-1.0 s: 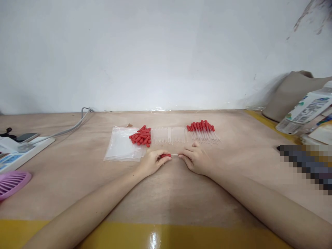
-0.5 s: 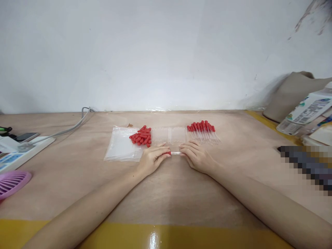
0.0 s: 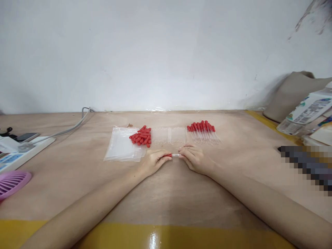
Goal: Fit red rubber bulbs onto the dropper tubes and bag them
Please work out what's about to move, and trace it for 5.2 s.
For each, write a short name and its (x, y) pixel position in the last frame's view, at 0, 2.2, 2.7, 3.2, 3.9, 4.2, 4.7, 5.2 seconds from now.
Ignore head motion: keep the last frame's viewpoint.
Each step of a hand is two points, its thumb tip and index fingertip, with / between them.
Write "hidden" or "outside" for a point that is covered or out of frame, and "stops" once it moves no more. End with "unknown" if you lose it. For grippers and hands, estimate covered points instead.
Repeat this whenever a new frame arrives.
clear dropper tube: hidden (186, 130) (175, 156) (176, 152) (178, 150) (176, 151) (176, 152) (176, 157)
red rubber bulb: hidden hidden hidden (144, 122) (166, 151) (169, 151) (169, 153) (170, 157)
left hand: (171, 158)/(172, 155) (171, 160)/(175, 153) (143, 124)/(145, 123) (145, 125)/(146, 124) (169, 154)/(169, 148) (169, 154)/(172, 150) (170, 156)/(172, 152) (171, 160)/(174, 158)
right hand: (182, 156)/(178, 156) (186, 132)/(187, 133) (188, 154)/(178, 153) (190, 153)/(180, 150) (184, 150)/(180, 150) (182, 152)/(179, 151) (182, 153)/(177, 152) (184, 154)/(177, 156)

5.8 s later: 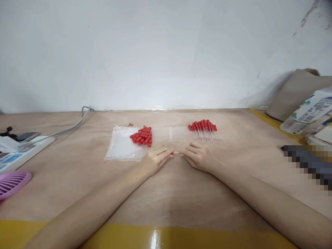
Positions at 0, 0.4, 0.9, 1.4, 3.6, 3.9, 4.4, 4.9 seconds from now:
right hand: (184, 154)/(180, 153) (184, 154)/(180, 154) (180, 157)/(178, 159) (183, 149)/(186, 153) (190, 151)/(184, 148) (189, 152)/(183, 151) (189, 152)/(186, 152) (187, 154)/(184, 157)

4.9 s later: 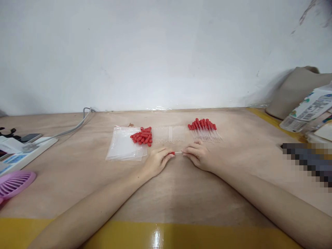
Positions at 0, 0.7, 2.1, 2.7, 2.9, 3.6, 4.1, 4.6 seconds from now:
clear dropper tube: (180, 153) (178, 151) (177, 156) (196, 140) (196, 136) hidden hidden hidden
red rubber bulb: (172, 153) (169, 152) (170, 156) (188, 128) (191, 127) hidden hidden hidden
clear dropper tube: hidden hidden hidden hidden hidden hidden (187, 131) (183, 142)
left hand: (173, 154)/(175, 155) (172, 155)/(173, 151) (173, 159)/(174, 155) (170, 155)/(172, 149) (171, 158)/(174, 152) (171, 158)/(175, 153) (171, 158)/(175, 153) (141, 125)/(140, 126)
right hand: (186, 153)/(183, 156) (184, 153)/(181, 152) (178, 155)/(179, 160) (192, 137)/(194, 144) (194, 128)/(195, 133) (186, 130)/(189, 132) (190, 134)/(191, 136) (191, 147)/(185, 145)

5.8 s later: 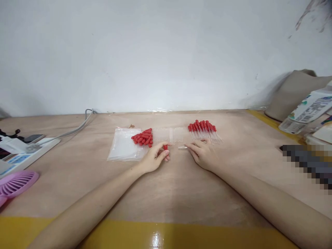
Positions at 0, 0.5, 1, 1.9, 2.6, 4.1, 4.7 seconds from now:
clear dropper tube: (184, 147) (178, 151) (178, 154) (179, 157) (179, 157) (179, 154) (197, 136)
red rubber bulb: (165, 147) (167, 152) (170, 152) (174, 158) (174, 157) (171, 153) (193, 126)
left hand: (169, 151)/(170, 145) (171, 154)/(167, 149) (171, 156)/(174, 152) (174, 160)/(178, 156) (173, 159)/(177, 156) (170, 156)/(173, 148) (169, 158)/(174, 154)
right hand: (191, 148)/(185, 146) (185, 152)/(182, 152) (184, 157)/(179, 156) (185, 158)/(182, 159) (182, 158)/(181, 160) (183, 154)/(182, 156) (196, 130)/(198, 134)

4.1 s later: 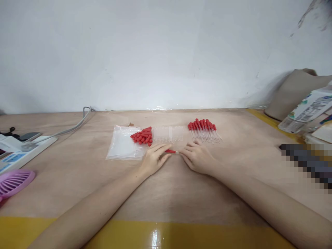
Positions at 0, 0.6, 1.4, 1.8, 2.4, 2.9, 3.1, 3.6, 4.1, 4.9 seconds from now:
clear dropper tube: (179, 153) (197, 134) hidden hidden hidden hidden hidden hidden hidden hidden
red rubber bulb: (171, 151) (193, 125) hidden hidden hidden hidden hidden hidden hidden hidden
clear dropper tube: hidden hidden (184, 131) (184, 131) (184, 143) (183, 148) (183, 151) (179, 152) (180, 156) (179, 155)
left hand: (170, 154)/(173, 146) (169, 157)/(174, 153) (169, 157)/(174, 154) (156, 143)/(154, 143) (148, 139)/(145, 140) (168, 157)/(168, 155) (172, 157)/(173, 151) (172, 154)/(175, 152) (174, 159)/(178, 157) (172, 157)/(174, 157)
right hand: (183, 153)/(182, 155) (195, 128)/(198, 133) (186, 132)/(187, 134) (187, 134)/(189, 134) (192, 148)/(186, 145) (190, 150)/(186, 149) (188, 152)/(184, 150) (185, 155)/(181, 154) (186, 156)/(179, 155) (183, 155)/(184, 161)

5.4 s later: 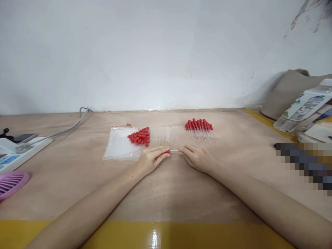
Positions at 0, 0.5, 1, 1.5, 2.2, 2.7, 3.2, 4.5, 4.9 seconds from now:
clear dropper tube: (175, 151) (177, 156) (176, 158) (179, 151) (194, 133) hidden hidden hidden hidden
red rubber bulb: (167, 151) (169, 157) (168, 158) (171, 151) (191, 125) hidden hidden hidden hidden
clear dropper tube: hidden hidden hidden hidden hidden (178, 133) hidden (180, 145) (180, 145)
left hand: (169, 156)/(171, 151) (170, 159)/(173, 155) (171, 161)/(173, 158) (167, 157)/(170, 149) (167, 160)/(170, 152) (167, 160)/(171, 152) (167, 160)/(171, 152) (149, 139)/(151, 140) (168, 158)/(165, 153)
right hand: (180, 154)/(180, 153) (184, 156)/(180, 158) (179, 159)/(178, 161) (182, 151)/(184, 154) (193, 127)/(195, 129) (180, 131)/(182, 132) unknown

